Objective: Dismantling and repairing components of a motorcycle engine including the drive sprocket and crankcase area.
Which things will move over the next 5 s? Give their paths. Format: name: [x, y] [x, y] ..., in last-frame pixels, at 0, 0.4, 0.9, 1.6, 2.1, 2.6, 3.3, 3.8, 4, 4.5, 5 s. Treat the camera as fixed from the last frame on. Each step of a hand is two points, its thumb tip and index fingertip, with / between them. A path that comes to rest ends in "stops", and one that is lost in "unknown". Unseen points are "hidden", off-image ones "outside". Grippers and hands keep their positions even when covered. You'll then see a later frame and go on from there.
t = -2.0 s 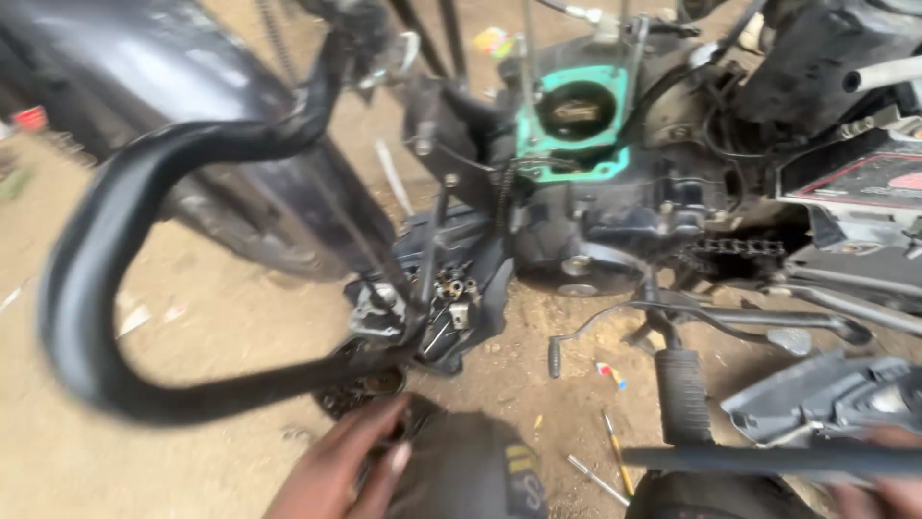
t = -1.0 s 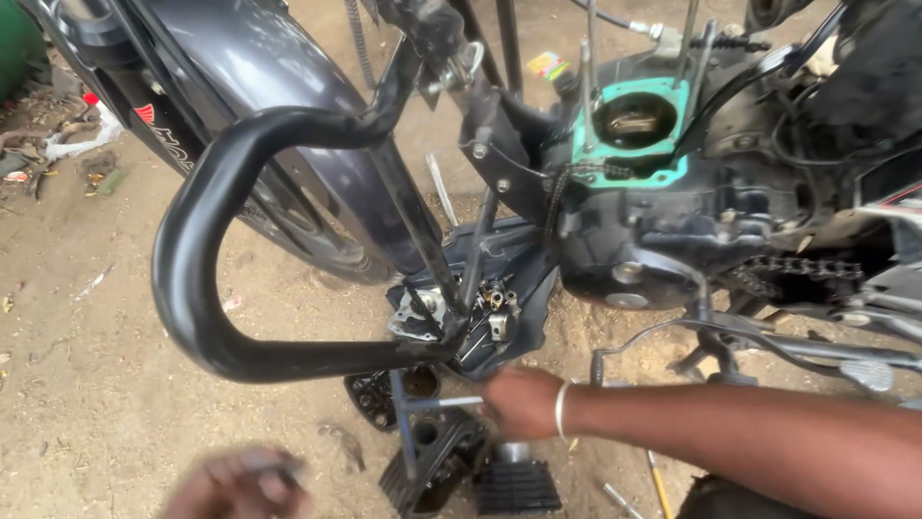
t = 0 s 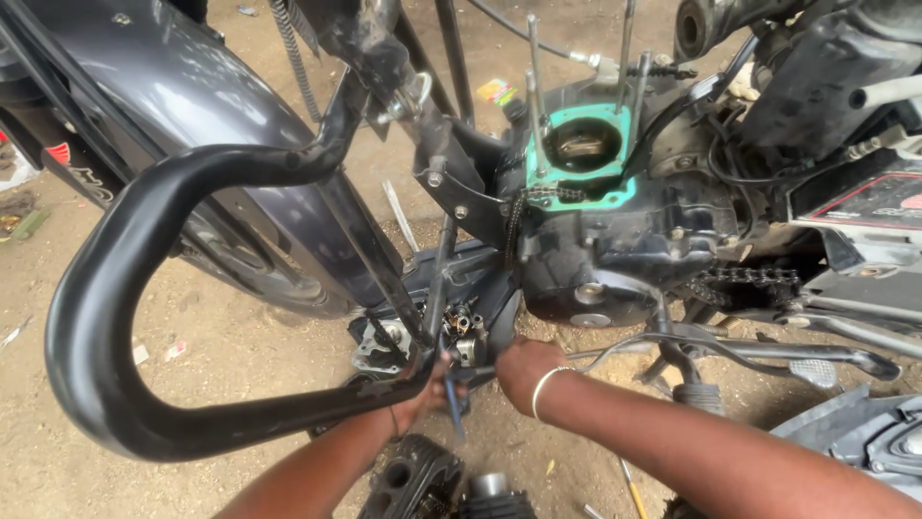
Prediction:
T-handle socket wrench: [516, 368] [527, 375] [539, 339] [527, 334] [535, 333] [556, 315] [596, 279] [493, 285] [512, 315] [518, 328] [513, 322]
short grey metal tube: [426, 335] [466, 345] [439, 345] [433, 277] [425, 279] [508, 323] [412, 315] [364, 312] [348, 310] [363, 319] [358, 317]
left hand: [442, 346]/[454, 353] [480, 359]/[474, 358] [477, 360]/[427, 324] [468, 333]/[416, 278] [454, 330]/[411, 270] [489, 339]/[480, 285] [573, 297]/[596, 254] unknown
right hand: [520, 384]/[521, 372] [553, 399]/[554, 395] [511, 377]/[513, 354] [485, 343]/[499, 327] [498, 345]/[501, 328] [520, 371]/[520, 357] [519, 348]/[509, 321] [455, 301]/[455, 294] [442, 316]/[439, 312] [461, 332]/[453, 307] [462, 327]/[455, 309]

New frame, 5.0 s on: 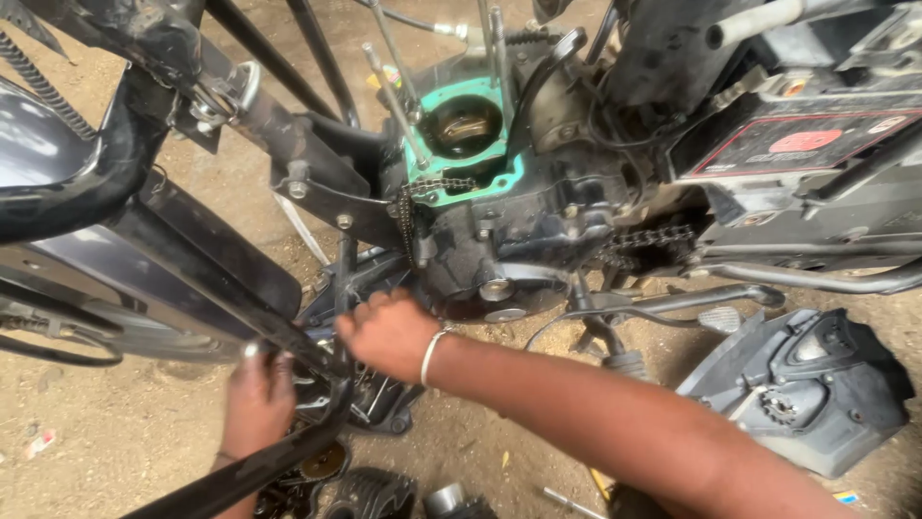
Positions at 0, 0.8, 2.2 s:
short grey metal tube: [254, 352] [268, 349] [291, 293]
left hand: [287, 355]/[289, 331] [298, 344]/[312, 313] [308, 324]/[306, 301]
right hand: [375, 338]/[364, 321] [395, 334]/[383, 311] [404, 340]/[395, 307]

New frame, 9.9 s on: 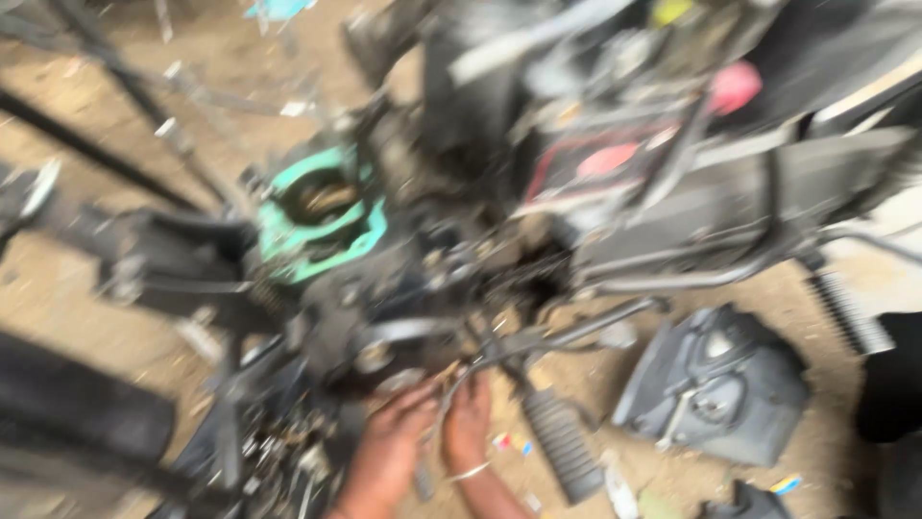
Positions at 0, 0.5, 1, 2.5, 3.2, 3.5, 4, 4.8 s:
left hand: [423, 407]/[432, 390] [427, 432]/[471, 369] [452, 387]/[465, 364] [458, 414]/[469, 389] [456, 418]/[476, 388] [460, 423]/[475, 388] [466, 426]/[476, 389] [459, 416]/[471, 384]
right hand: [464, 373]/[470, 360] [467, 371]/[456, 365] [468, 384]/[457, 371] [451, 396]/[465, 384] [487, 404]/[474, 377] [492, 402]/[473, 395] [502, 412]/[482, 439] [454, 410]/[454, 399]

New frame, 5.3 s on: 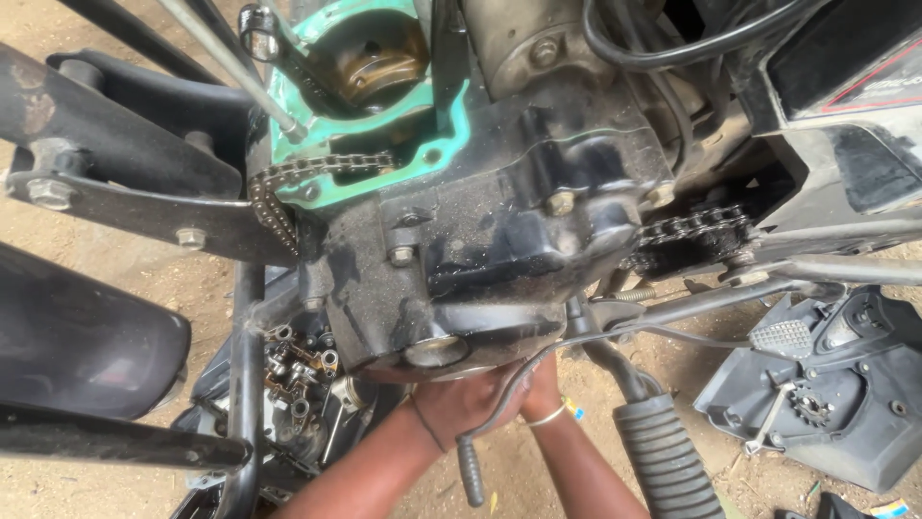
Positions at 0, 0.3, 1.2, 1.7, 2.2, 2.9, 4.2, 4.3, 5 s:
left hand: [518, 369]/[546, 329] [509, 369]/[542, 331] [535, 366]/[552, 336] [537, 374]/[556, 345] [522, 374]/[556, 330] [523, 365]/[539, 330] [518, 370]/[540, 332] [526, 363]/[544, 322] [559, 376]/[569, 340]
right hand: [517, 328]/[505, 319] [491, 337]/[493, 322] [536, 379]/[527, 381] [512, 352]/[512, 338] [511, 340]/[520, 309] [516, 361]/[498, 353] [502, 345]/[500, 331] [521, 353]/[510, 351] [529, 330]/[519, 321]

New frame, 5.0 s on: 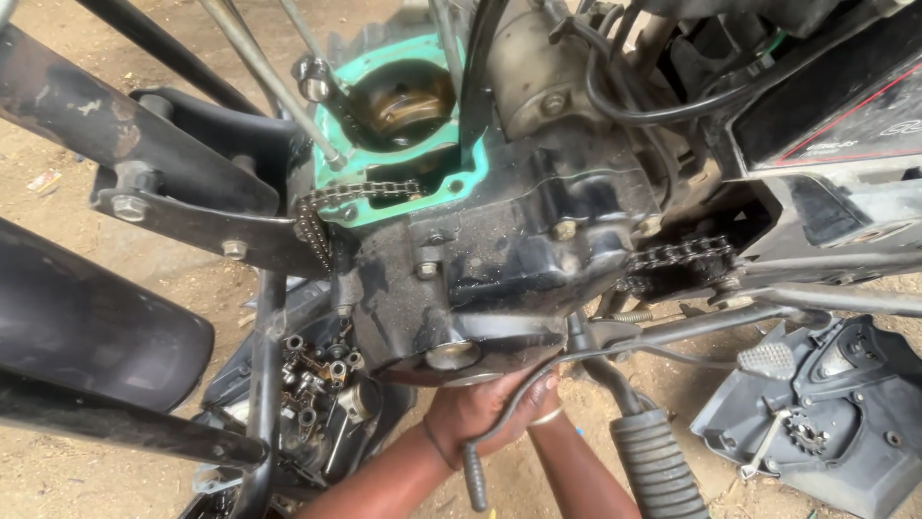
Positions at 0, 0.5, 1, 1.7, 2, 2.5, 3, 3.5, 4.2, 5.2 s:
left hand: [545, 386]/[554, 353] [537, 383]/[541, 354] [541, 383]/[550, 356] [536, 380]/[536, 351] [531, 379]/[535, 351] [530, 382]/[535, 347] [531, 380]/[531, 344] [532, 375]/[532, 341] [530, 374]/[527, 341] [505, 377]/[532, 334]
right hand: [522, 344]/[513, 335] [522, 386]/[505, 401] [507, 351]/[502, 342] [516, 379]/[504, 399] [521, 371]/[501, 372] [501, 347]/[493, 349] [506, 363]/[500, 361] [512, 368]/[494, 373] [506, 360]/[488, 362] [502, 340]/[495, 341]

